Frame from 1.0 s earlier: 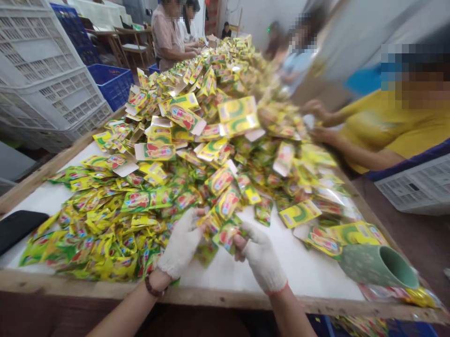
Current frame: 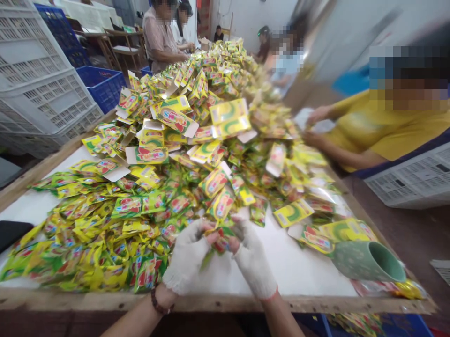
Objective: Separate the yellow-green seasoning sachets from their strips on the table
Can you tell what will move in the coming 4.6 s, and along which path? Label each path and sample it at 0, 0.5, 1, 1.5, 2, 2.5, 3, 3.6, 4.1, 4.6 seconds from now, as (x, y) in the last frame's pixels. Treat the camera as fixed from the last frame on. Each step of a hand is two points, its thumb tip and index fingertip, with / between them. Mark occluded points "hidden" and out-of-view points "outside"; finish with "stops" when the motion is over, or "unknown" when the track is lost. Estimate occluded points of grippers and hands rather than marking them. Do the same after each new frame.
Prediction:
small yellow-green carton: (214, 182) (215, 177) (209, 244) (215, 248) (216, 253) (218, 248) (222, 247) (225, 272) stops
bunch of yellow-green sachets: (223, 238) (238, 234) (234, 241) (242, 246) (233, 255) (236, 251) hidden hidden hidden hidden
left hand: (219, 234)/(214, 236) (208, 179)/(209, 170) (203, 252)/(207, 225) (204, 251)/(214, 234) (212, 258)/(219, 237) (216, 255)/(220, 232) (225, 255)/(223, 235) (220, 257)/(219, 254) (221, 254)/(224, 260) (225, 259)/(229, 257)
right hand: (226, 235)/(228, 220) (239, 228)/(237, 219) (233, 234)/(229, 228) (238, 238)/(238, 243) (233, 251)/(227, 254) (234, 246)/(230, 240) (228, 255)/(224, 261) (237, 256)/(234, 252) (236, 252)/(233, 263) (233, 262)/(227, 252)

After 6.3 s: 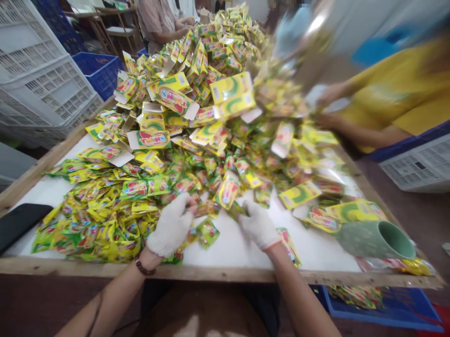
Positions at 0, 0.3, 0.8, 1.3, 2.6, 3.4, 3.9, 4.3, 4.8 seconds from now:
small yellow-green carton: (228, 191) (228, 191) (228, 191) (236, 197) (226, 225) (228, 227) (231, 224) (227, 235) (226, 244)
bunch of yellow-green sachets: (238, 212) (233, 236) (229, 229) (259, 218) (241, 223) (242, 226) hidden hidden hidden
left hand: (192, 207)/(194, 210) (211, 220)/(211, 223) (231, 229)/(225, 221) (234, 210)/(230, 186) (224, 230)/(227, 214) (230, 232)/(230, 219) (230, 227)/(231, 213) (231, 227)/(231, 224) (223, 233)/(223, 223)
right hand: (237, 213)/(241, 215) (240, 233)/(240, 235) (233, 225)/(233, 220) (257, 215)/(256, 209) (243, 222)/(240, 219) (243, 226)/(246, 233) (236, 232)/(236, 241) (242, 222)/(237, 222) (235, 234)/(233, 224)

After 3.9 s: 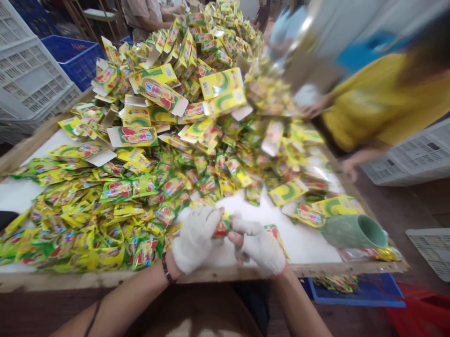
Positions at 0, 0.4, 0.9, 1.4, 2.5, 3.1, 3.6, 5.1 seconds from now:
small yellow-green carton: (221, 225) (217, 236) (217, 244) (216, 248) (260, 247) stops
bunch of yellow-green sachets: hidden hidden hidden hidden hidden (209, 214) (223, 221) (216, 236)
left hand: (221, 227)/(222, 213) (222, 228)/(222, 224) (214, 234)/(214, 224) (213, 233)/(214, 234) (193, 224)/(195, 224) (187, 219)/(186, 212) (200, 215)/(194, 216) (224, 200)/(220, 194)
right hand: (227, 233)/(226, 241) (233, 222)/(227, 221) (226, 234)/(224, 224) (225, 230)/(220, 231) (254, 216)/(252, 222) (215, 215)/(215, 214) (228, 222)/(226, 214) (225, 236)/(212, 232)

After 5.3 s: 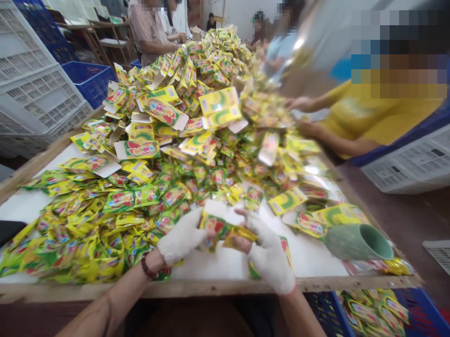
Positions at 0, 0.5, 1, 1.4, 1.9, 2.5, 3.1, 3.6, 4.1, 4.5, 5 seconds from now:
small yellow-green carton: (215, 227) (207, 235) (215, 249) (216, 251) (215, 245) (215, 235) (215, 247) (212, 259) stops
bunch of yellow-green sachets: (240, 238) (232, 230) (233, 253) (233, 247) (229, 243) hidden hidden hidden hidden hidden hidden
left hand: (215, 232)/(217, 220) (203, 241)/(204, 219) (207, 250)/(215, 234) (205, 256)/(217, 235) (207, 249)/(213, 231) (203, 243)/(210, 222) (213, 251)/(216, 233) (208, 252)/(206, 237) (207, 244)/(208, 238) (208, 239)/(206, 247) (205, 244)/(205, 253)
right hand: (232, 237)/(233, 233) (234, 225)/(234, 220) (231, 249)/(226, 252) (230, 240)/(225, 240) (228, 240)/(234, 248) (230, 239)/(226, 233) (216, 252)/(212, 255) (223, 243)/(223, 237) (220, 239)/(218, 238) (219, 240)/(218, 244) (221, 245)/(217, 252)

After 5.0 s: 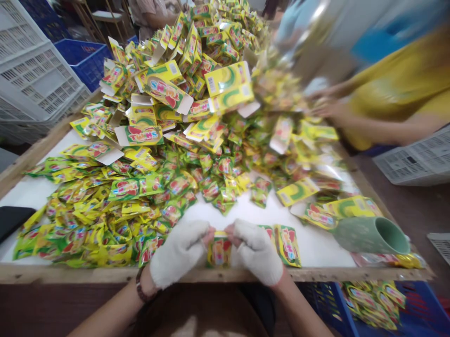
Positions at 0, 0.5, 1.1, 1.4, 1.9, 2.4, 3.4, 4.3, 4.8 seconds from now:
small yellow-green carton: (220, 250) (242, 251) stops
small yellow-green carton: hidden hidden hidden hidden hidden hidden (205, 203) (212, 222) (215, 221)
bunch of yellow-green sachets: hidden hidden (248, 187) (249, 198) (225, 220) (238, 198) (215, 220) (237, 224) (233, 216)
left hand: (212, 234)/(213, 242) (214, 217)/(214, 220) (215, 196)/(217, 198) (212, 202)/(209, 204) (224, 219)/(227, 207) (223, 184)/(224, 181) (209, 199)/(203, 187) (200, 230)/(213, 208) (207, 229)/(215, 208)
right hand: (229, 235)/(225, 242) (243, 214)/(249, 227) (248, 191)/(252, 188) (253, 200)/(260, 204) (231, 215)/(231, 222) (234, 208)/(234, 197) (219, 225)/(203, 215) (241, 226)/(243, 229) (235, 217)/(235, 214)

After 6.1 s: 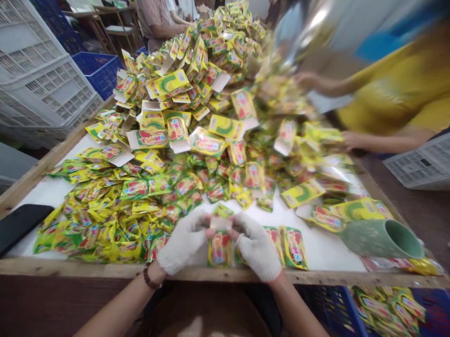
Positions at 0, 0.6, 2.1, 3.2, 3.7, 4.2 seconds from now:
bunch of yellow-green sachets: (224, 212) (224, 212) (218, 218) (219, 227) (219, 229) (211, 215)
left hand: (218, 230)/(217, 222) (211, 236)/(216, 240) (146, 208)/(146, 211) (192, 212)/(194, 204) (187, 210)/(187, 205) (208, 214)/(201, 201)
right hand: (230, 229)/(226, 221) (230, 235)/(225, 241) (219, 218)/(221, 217) (222, 227)/(223, 221) (223, 227)/(221, 225) (219, 210)/(226, 217)

